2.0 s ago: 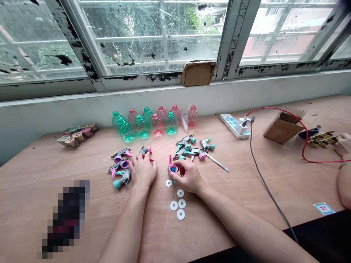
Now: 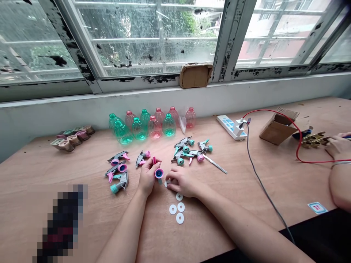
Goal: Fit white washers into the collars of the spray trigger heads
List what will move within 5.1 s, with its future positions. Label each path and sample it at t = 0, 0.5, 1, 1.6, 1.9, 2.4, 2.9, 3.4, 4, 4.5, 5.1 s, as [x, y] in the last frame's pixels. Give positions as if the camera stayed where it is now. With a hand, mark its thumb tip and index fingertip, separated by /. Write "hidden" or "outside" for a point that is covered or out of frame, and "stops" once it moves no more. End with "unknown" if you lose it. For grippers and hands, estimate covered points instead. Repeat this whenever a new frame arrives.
pink and grey spray trigger head: [157, 170] [159, 171] [161, 173] [161, 171] [161, 169] [162, 169] [161, 169] [162, 170] [166, 170] [200, 147] [200, 148]
pink and grey spray trigger head: [142, 157] [142, 157] [142, 157] [142, 157] [142, 157] [142, 157] [142, 157] [142, 157] [142, 157] [149, 156] [155, 161]
white washer: [167, 183] [166, 184] [165, 176] [164, 177] hidden hidden hidden hidden [169, 175] hidden hidden
left hand: [161, 162]/[160, 163] [162, 162]/[162, 162] [165, 165]/[165, 167] [165, 164]/[165, 165] [163, 163]/[163, 162] [162, 165]/[162, 160] [162, 163]/[161, 160] [163, 164]/[162, 160] [165, 162]/[163, 155] [157, 163]/[155, 157] [160, 166]/[159, 156]
right hand: [168, 186]/[166, 181] [169, 185]/[167, 183] [168, 175]/[168, 172] [167, 177]/[164, 177] [168, 175]/[165, 176] [168, 174]/[166, 177] [168, 175]/[165, 176] [169, 175]/[166, 177] [171, 177]/[166, 169] [194, 149]/[199, 141] [182, 187]/[180, 189]

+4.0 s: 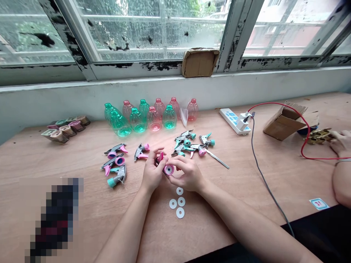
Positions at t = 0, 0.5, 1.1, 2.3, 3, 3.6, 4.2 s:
pink and grey spray trigger head: [166, 165] [202, 141] stops
pink and grey spray trigger head: [141, 150] [148, 149] [154, 154] [170, 161] [174, 165] [173, 165] [172, 163]
white washer: [179, 191] [179, 191] [179, 191] [184, 155] [178, 162] hidden hidden
left hand: [165, 157]/[162, 149] [156, 157]/[154, 150] [159, 160]/[158, 150] [175, 163]/[174, 152] [179, 167]/[181, 158] [178, 166]/[179, 158] [177, 166]/[177, 155]
right hand: [171, 172]/[166, 163] [195, 142]/[201, 135] [182, 182]/[179, 184] [182, 157]/[184, 154] [179, 163]/[178, 161] [181, 162]/[177, 162] [180, 162]/[176, 163]

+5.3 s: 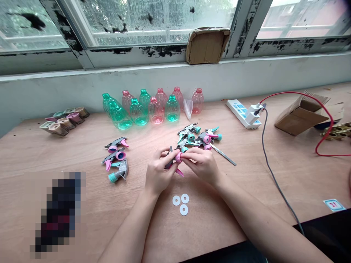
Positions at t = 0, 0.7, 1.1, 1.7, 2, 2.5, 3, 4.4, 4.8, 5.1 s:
pink and grey spray trigger head: [174, 159] [173, 166] [173, 167] [174, 162] [174, 158] stops
left hand: [178, 161]/[179, 151] [181, 169]/[182, 160] [181, 172]/[183, 163] [179, 165]/[181, 153] [176, 162]/[180, 154] [173, 163]/[183, 155] [176, 161]/[182, 154] [181, 162]/[180, 152] stops
right hand: [182, 158]/[178, 159] [182, 164]/[176, 165] [182, 165]/[179, 166] [183, 160]/[180, 161] [181, 158]/[179, 160] [182, 159]/[183, 161] stops

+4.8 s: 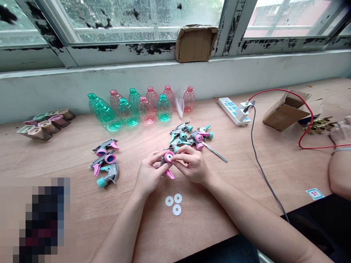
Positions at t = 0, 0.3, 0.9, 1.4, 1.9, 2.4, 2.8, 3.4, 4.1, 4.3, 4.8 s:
pink and grey spray trigger head: [167, 160] [167, 160] [202, 134] [203, 133] [199, 130] stops
teal and grey spray trigger head: [109, 175] [109, 175] [109, 175] [108, 177] [108, 179] [127, 163] [154, 159] [164, 157] [168, 156] [167, 156] [164, 153]
white washer: [178, 198] [178, 198] [178, 198] [178, 198] [178, 199] [178, 190] [174, 170] [173, 168] [170, 164] hidden hidden
left hand: [173, 163]/[172, 152] [171, 163]/[171, 152] [147, 151]/[141, 145] [130, 155]/[121, 157] [148, 156]/[144, 156] [147, 170]/[153, 162] [150, 166]/[152, 150] [162, 155]/[163, 146] stops
right hand: [173, 162]/[169, 160] [173, 162]/[170, 159] [197, 133]/[200, 128] [198, 135]/[199, 130] [180, 203]/[174, 198] [179, 193]/[176, 191] [171, 173]/[170, 172] [171, 166]/[169, 163] [168, 167]/[171, 161] [170, 165]/[168, 165] [171, 162]/[167, 161]

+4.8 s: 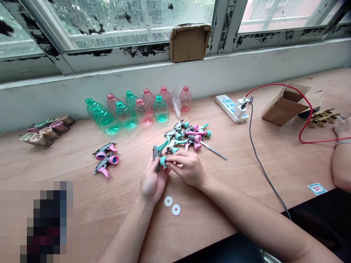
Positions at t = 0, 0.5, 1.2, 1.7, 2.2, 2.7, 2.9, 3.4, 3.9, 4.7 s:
teal and grey spray trigger head: [160, 155] [159, 155] [158, 154] [158, 155] [158, 155] [159, 157] [163, 158] [194, 134] hidden hidden
pink and grey spray trigger head: [106, 163] [106, 163] [106, 163] [106, 163] [106, 163] [106, 163] [106, 163] [111, 161] [146, 157] [149, 155]
left hand: [159, 156]/[161, 148] [159, 156]/[161, 149] [160, 158]/[154, 146] [161, 162]/[149, 145] [161, 161]/[151, 145] [158, 155]/[158, 146] [162, 156]/[160, 146] [126, 155]/[115, 151] [153, 158]/[152, 153] [152, 157]/[155, 153]
right hand: [168, 163]/[164, 162] [168, 162]/[164, 162] [168, 161]/[164, 163] [165, 162]/[163, 163] [165, 162]/[164, 164] [167, 167]/[167, 155] [167, 167]/[162, 157] [192, 135]/[194, 126] [171, 202]/[166, 198] [169, 202]/[167, 199]

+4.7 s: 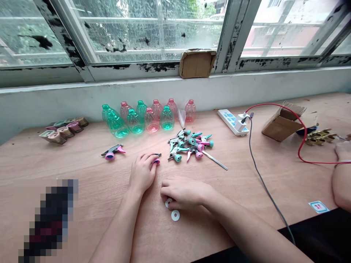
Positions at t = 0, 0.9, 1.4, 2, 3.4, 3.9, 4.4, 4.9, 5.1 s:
pink and grey spray trigger head: [155, 159] [146, 153] [156, 157] [158, 161] [165, 164] [166, 163] [152, 160] stops
white washer: [168, 203] [173, 197] [176, 182] [176, 181] [172, 165] [166, 161] [160, 157] [163, 158] hidden
white washer: [175, 216] [175, 216] [175, 216] [175, 216] [175, 216] [175, 216] [175, 215] [174, 205] [171, 195]
left hand: [157, 161]/[160, 157] [149, 154]/[141, 151] [160, 157]/[151, 151] [156, 156]/[157, 157] [165, 163]/[165, 165] [167, 164]/[168, 166] [154, 158]/[154, 159] [156, 159]/[156, 159] [152, 157]/[145, 151]
right hand: [170, 205]/[168, 203] [174, 204]/[171, 199] [174, 187]/[176, 180] [180, 185]/[176, 183] [172, 164]/[173, 165] [174, 163]/[171, 164] [179, 219]/[171, 212] [177, 207]/[174, 206] [173, 198]/[172, 197]

